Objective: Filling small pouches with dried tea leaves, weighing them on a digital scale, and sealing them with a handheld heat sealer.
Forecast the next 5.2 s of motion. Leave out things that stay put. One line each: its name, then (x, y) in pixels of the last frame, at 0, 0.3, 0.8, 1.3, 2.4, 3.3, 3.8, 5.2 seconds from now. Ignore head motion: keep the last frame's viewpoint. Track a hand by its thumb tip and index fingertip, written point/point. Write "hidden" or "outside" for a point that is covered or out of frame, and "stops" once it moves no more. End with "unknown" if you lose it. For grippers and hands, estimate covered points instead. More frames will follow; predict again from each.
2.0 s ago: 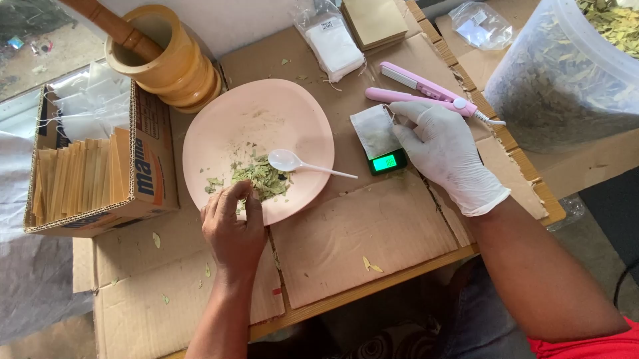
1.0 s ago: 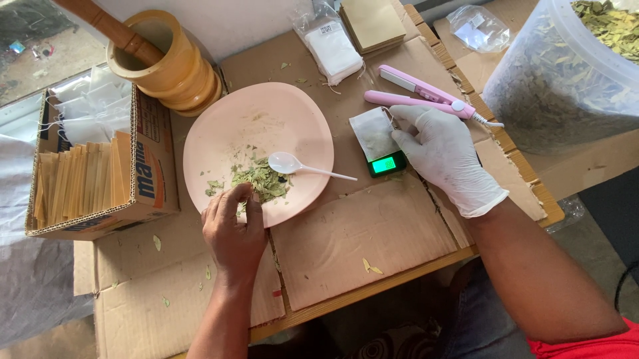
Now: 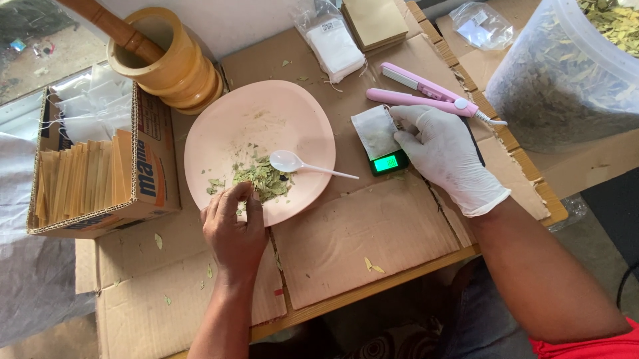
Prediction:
white tea pouch: (375, 132) (376, 132) (376, 132) (379, 130) (380, 128) (244, 193) (224, 180) (233, 183)
left hand: (253, 194)/(252, 186) (252, 194)/(252, 186) (252, 194)/(251, 186) (286, 175)/(283, 158) (362, 112)/(368, 103) (219, 172)/(217, 157) (253, 199)/(201, 161) (239, 190)/(229, 172)
right hand: (397, 135)/(387, 114) (399, 137)/(388, 115) (402, 139)/(390, 118) (397, 136)/(385, 112) (400, 127)/(393, 108) (252, 175)/(231, 159) (225, 172)/(221, 158) (234, 181)/(240, 173)

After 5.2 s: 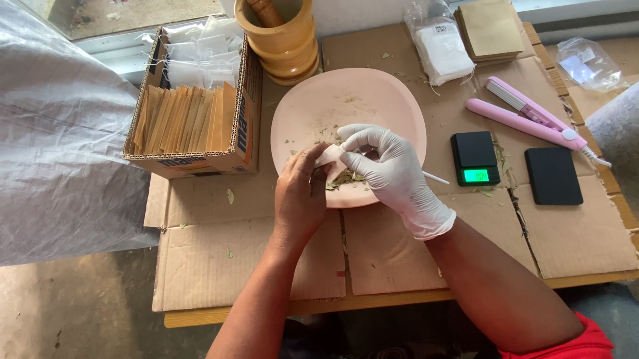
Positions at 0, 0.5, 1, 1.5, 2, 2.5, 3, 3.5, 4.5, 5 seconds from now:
left hand: (331, 164)/(327, 145) (325, 164)/(322, 143) (340, 174)/(324, 138) (336, 169)/(325, 146) (321, 165)/(314, 140) (318, 160)/(321, 127) (318, 161)/(324, 134) (315, 159)/(325, 132) (315, 151)/(329, 132) (314, 149)/(328, 132)
right hand: (337, 154)/(344, 148) (334, 157)/(334, 152) (346, 145)/(345, 147) (345, 145)/(342, 152) (362, 133)/(356, 138) (365, 133)/(360, 134) stops

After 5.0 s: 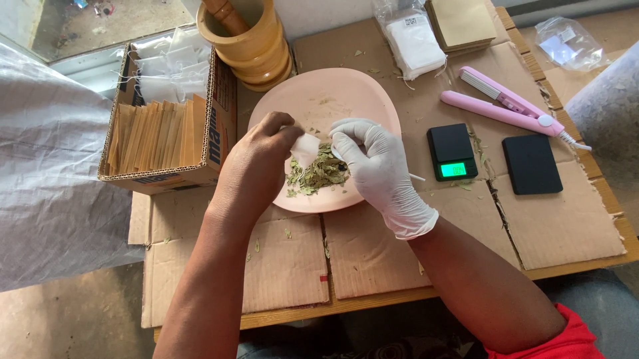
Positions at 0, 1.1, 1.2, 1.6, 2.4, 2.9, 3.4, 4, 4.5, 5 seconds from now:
white tea pouch: (305, 149) (291, 149) (290, 147) (299, 146) (291, 150) (303, 148) (307, 152) (306, 149) stops
left hand: (287, 155)/(299, 137) (280, 159)/(280, 132) (277, 159)/(276, 131) (287, 155)/(286, 128) (278, 158)/(278, 132) (289, 153)/(293, 128) (292, 155)/(300, 128) (291, 147)/(303, 130) (289, 142)/(301, 125) (292, 142)/(304, 124)
right hand: (334, 136)/(328, 136) (331, 137)/(326, 137) (329, 140)/(324, 136) (318, 153)/(318, 134) (323, 156)/(319, 114) (318, 160)/(314, 131) (320, 162)/(308, 132) (323, 152)/(315, 125) (320, 154)/(310, 126) (318, 160)/(305, 131)

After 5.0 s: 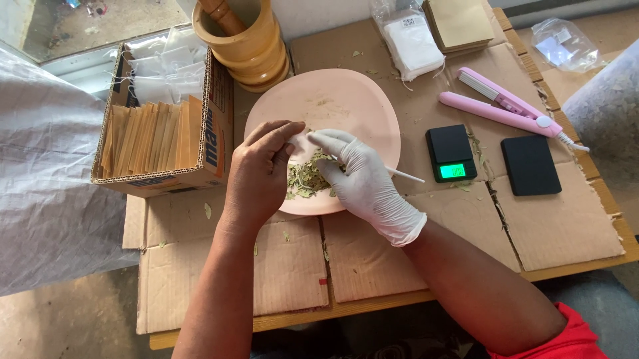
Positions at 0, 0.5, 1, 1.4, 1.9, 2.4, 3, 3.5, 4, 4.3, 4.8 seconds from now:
white tea pouch: (303, 147) (304, 147) (291, 142) (303, 158) (300, 155) (283, 219) (289, 221) (313, 185) (413, 152) (464, 130) (451, 128)
left hand: (292, 143)/(303, 125) (289, 144)/(298, 121) (274, 150)/(260, 132) (290, 158)/(292, 148) (293, 163)/(299, 160) (277, 224)/(275, 211) (281, 220)/(282, 214) (310, 186)/(305, 178) (334, 200)/(330, 183) (336, 201)/(334, 188) (339, 185)/(338, 179)
right hand: (317, 161)/(304, 132) (321, 159)/(315, 121) (316, 151)/(316, 130) (319, 144)/(316, 134) (316, 149)/(315, 146) (295, 212)/(287, 207) (299, 212)/(287, 211) (321, 179)/(315, 172) (426, 142)/(420, 133) (462, 109)/(458, 98) (464, 117)/(460, 96)

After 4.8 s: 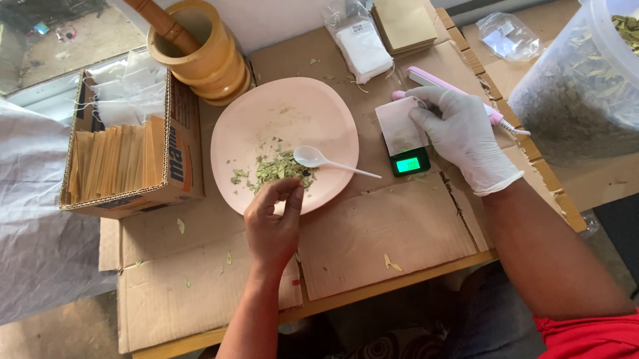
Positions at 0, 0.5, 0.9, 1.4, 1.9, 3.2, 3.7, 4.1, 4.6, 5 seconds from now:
white tea pouch: (400, 126) (400, 129) (400, 129) (400, 129) (400, 129) (400, 129) (398, 130) (396, 131) (385, 117) (316, 160)
left hand: (300, 188)/(299, 183) (282, 163)/(284, 153) (273, 158)/(274, 149) (278, 160)/(277, 156) (280, 161)/(279, 157) (280, 161)/(278, 152) (280, 162)/(278, 153) (281, 161)/(279, 153) (286, 164)/(283, 150) (319, 172)/(295, 144)
right hand: (413, 114)/(407, 95) (409, 121)/(406, 96) (409, 113)/(409, 89) (430, 107)/(415, 70) (432, 108)/(415, 70) (414, 110)/(414, 85) (408, 122)/(409, 100) (404, 116)/(408, 99) (399, 114)/(396, 88) (335, 161)/(335, 135)

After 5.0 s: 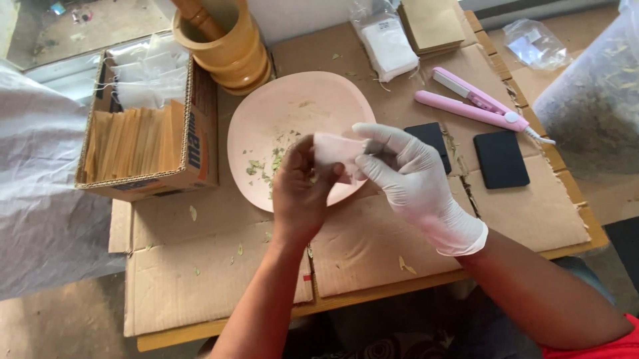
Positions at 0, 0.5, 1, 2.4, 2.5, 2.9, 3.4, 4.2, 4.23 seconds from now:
white tea pouch: (338, 156) (282, 178) (293, 179) (305, 177) (300, 174) (310, 169) (314, 175) (309, 172) (309, 172)
white plastic spoon: (347, 159) (345, 159) (346, 153) (334, 165) (333, 161) (335, 162) (335, 170) stops
left hand: (340, 168)/(316, 138) (275, 176)/(275, 174) (278, 177)/(284, 178) (288, 174)/(293, 156) (292, 179)/(277, 149) (294, 191)/(287, 163) (289, 184)/(287, 159) (287, 183)/(281, 158) (286, 183)/(281, 158)
right hand: (358, 158)/(360, 131) (359, 173)/(362, 157) (367, 160)/(369, 152) (355, 162)/(356, 163) (358, 157)/(358, 159) (359, 161)/(360, 163) (355, 166)/(351, 168) (360, 163)/(348, 164) (360, 164)/(348, 164)

